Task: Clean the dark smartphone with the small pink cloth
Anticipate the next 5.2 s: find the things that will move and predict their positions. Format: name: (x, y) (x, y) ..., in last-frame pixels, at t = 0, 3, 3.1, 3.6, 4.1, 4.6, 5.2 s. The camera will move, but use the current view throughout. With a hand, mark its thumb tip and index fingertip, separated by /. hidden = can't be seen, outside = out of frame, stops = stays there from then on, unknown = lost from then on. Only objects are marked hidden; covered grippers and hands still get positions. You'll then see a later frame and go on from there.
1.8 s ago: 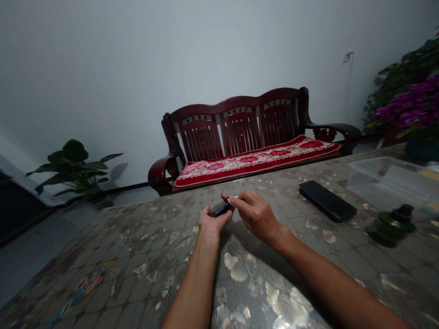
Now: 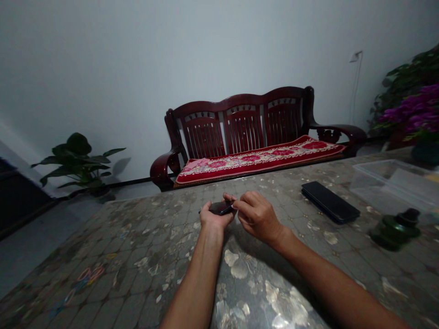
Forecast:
dark smartphone with bluish back: (219, 208) (219, 205) (220, 203) (221, 198) (234, 199) (238, 217) (237, 218)
small pink cloth: (234, 206) (237, 202) (234, 206) (249, 196) (259, 188) (256, 195) (257, 198)
left hand: (212, 202)/(222, 196) (214, 197)/(222, 189) (214, 194)/(224, 187) (210, 185)/(228, 184) (244, 204)/(233, 198) (251, 222)/(236, 207) (251, 221)/(236, 210)
right hand: (240, 208)/(234, 210) (241, 210)/(234, 210) (242, 210)/(234, 211) (241, 211)/(233, 212) (261, 189)/(254, 188) (258, 195)/(251, 195) (257, 195)/(253, 193)

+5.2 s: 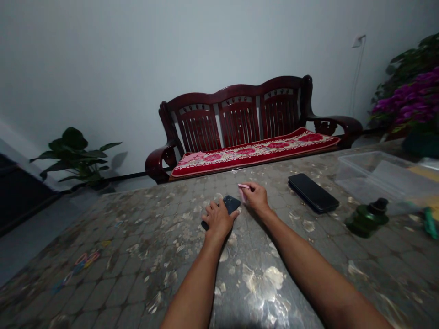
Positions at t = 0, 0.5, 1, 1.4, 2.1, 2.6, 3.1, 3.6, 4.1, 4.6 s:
dark smartphone with bluish back: (224, 209) (233, 216) stops
small pink cloth: (243, 190) (248, 189) (237, 193) (232, 201) (232, 201) (231, 197) (231, 200) stops
left hand: (237, 211)/(224, 201) (237, 209)/(228, 203) (234, 242)/(232, 215) (235, 246)/(234, 221) (237, 242)/(236, 224) stops
right hand: (243, 187)/(240, 185) (249, 186)/(247, 185) (238, 193)/(235, 194) (234, 202)/(232, 204) (233, 201)/(231, 202) (232, 197)/(230, 198) (232, 199)/(231, 201) (232, 202)/(231, 205) (232, 201)/(232, 203) (231, 200)/(231, 201)

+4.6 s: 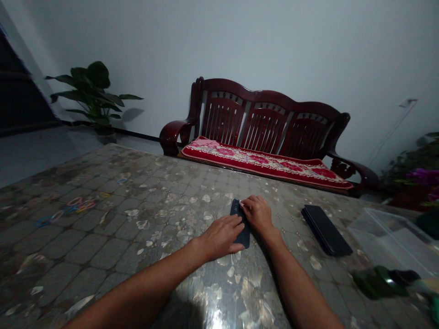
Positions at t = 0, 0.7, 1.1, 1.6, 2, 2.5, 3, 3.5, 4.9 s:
small pink cloth: (242, 205) (239, 203) (241, 199) (238, 208) (246, 208) (248, 208) (248, 204) (247, 202) (249, 211)
left hand: (242, 249)/(242, 231) (242, 249)/(243, 231) (243, 249)/(243, 230) (242, 248)/(244, 231) (241, 249)/(244, 230) (240, 248)/(244, 228) (238, 245)/(244, 229) (240, 247)/(243, 231) (230, 209)/(248, 205)
right hand: (243, 204)/(241, 204) (243, 205)/(239, 206) (244, 198)/(241, 200) (241, 210)/(237, 210) (251, 215)/(244, 215) (254, 213)/(246, 213) (255, 211)/(245, 208) (254, 208)/(244, 206) (254, 217)/(244, 218)

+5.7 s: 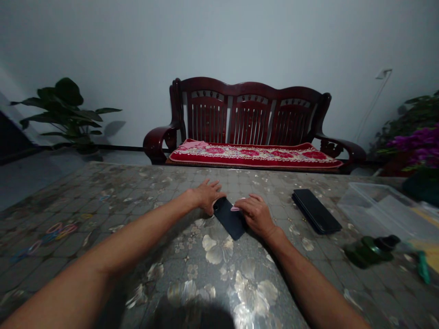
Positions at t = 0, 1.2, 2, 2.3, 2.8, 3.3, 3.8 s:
small pink cloth: (235, 207) (235, 211) (238, 203) (237, 211) (239, 205) (235, 196) (233, 198)
left hand: (208, 214)/(225, 199) (219, 229)/(209, 218) (226, 243)/(221, 227) (228, 246)/(232, 228) (229, 244)/(233, 230) (227, 247)/(228, 230) (235, 241)/(230, 225)
right hand: (243, 209)/(234, 210) (241, 212)/(234, 213) (242, 203)/(236, 204) (240, 209)/(234, 212) (244, 206)/(237, 208) (241, 198)/(234, 198) (232, 206)/(226, 207)

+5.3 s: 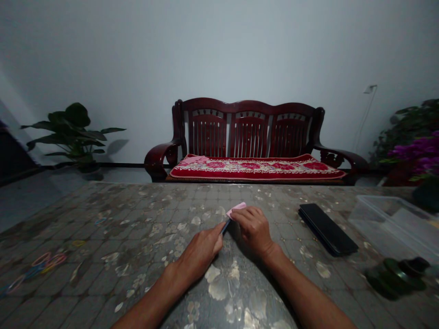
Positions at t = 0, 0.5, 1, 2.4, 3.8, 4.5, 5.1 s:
dark smartphone with bluish back: (224, 228) (225, 225) (228, 224) (235, 217) (225, 226) stops
small pink cloth: (237, 209) (241, 205) (247, 204) (245, 210) (240, 212) (237, 218) (236, 220)
left hand: (221, 236)/(230, 226) (218, 234)/(229, 228) (216, 235)/(227, 229) (236, 222)/(235, 219) (226, 235)/(236, 209) stops
right hand: (236, 222)/(228, 217) (240, 216)/(233, 212) (250, 212)/(241, 208) (247, 211)/(239, 207) (251, 220)/(239, 217) (248, 224)/(239, 225) (246, 225)/(237, 225)

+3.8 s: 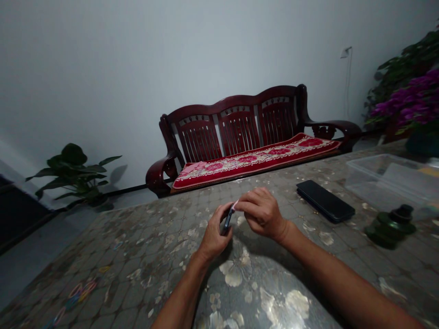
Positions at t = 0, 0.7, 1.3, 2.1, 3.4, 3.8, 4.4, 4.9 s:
small pink cloth: (235, 206) (233, 212) (232, 214) (228, 215) (229, 211) (238, 203) (235, 212) (237, 209)
left hand: (230, 229)/(234, 204) (228, 230)/(235, 205) (227, 230)/(235, 206) (228, 230)/(235, 206) (230, 229)/(237, 206) (234, 223)/(236, 205) (222, 212)/(220, 208) (220, 208)/(215, 206)
right hand: (246, 211)/(234, 210) (243, 214)/(236, 217) (242, 216)/(235, 218) (239, 220)/(229, 222) (240, 216)/(230, 214) (248, 204)/(237, 205) (232, 212)/(227, 211) (235, 216)/(230, 215)

